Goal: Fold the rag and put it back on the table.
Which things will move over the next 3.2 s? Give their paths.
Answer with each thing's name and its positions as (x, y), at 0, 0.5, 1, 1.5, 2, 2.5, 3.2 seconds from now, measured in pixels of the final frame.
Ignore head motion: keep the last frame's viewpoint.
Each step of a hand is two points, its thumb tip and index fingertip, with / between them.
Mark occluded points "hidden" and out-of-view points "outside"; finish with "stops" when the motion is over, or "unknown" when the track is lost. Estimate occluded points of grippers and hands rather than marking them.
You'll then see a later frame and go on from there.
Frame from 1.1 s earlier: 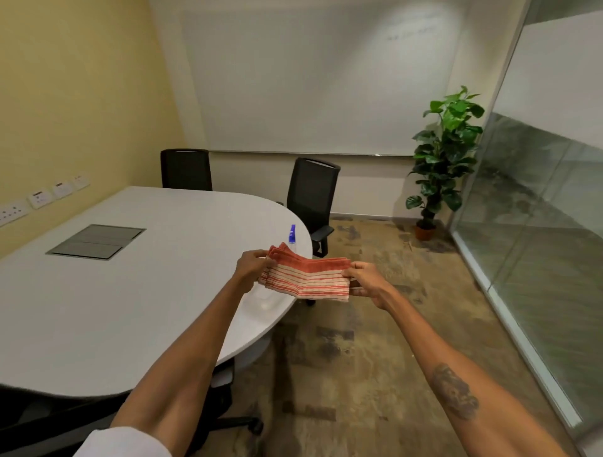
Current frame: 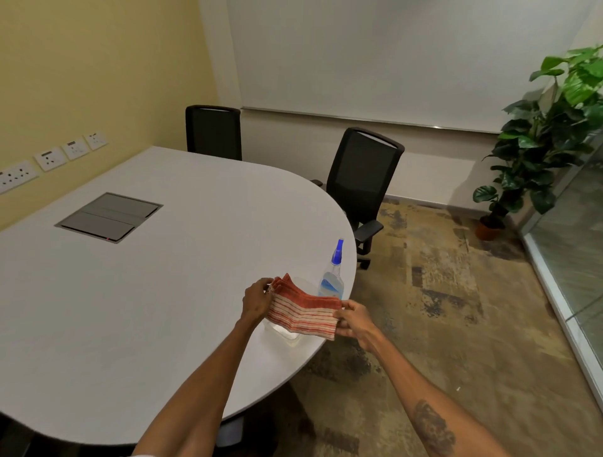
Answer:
red and white striped rag: (303, 312) (291, 305) (285, 308) stops
clear spray bottle with blue nozzle: (333, 276) (333, 276) (333, 276) (333, 276) (328, 255) (298, 271) (300, 282)
left hand: (275, 282)/(274, 281) (271, 281)/(271, 277) (271, 281)/(270, 292) (265, 298)/(265, 294) (266, 296)/(264, 297) (269, 291)/(264, 294) (272, 288)/(265, 286)
right hand: (334, 313)/(334, 308) (312, 307)/(314, 304) (306, 311)/(311, 307) (328, 260)/(348, 254) (325, 240)/(331, 244) (295, 256)/(303, 256) (297, 271)/(307, 265)

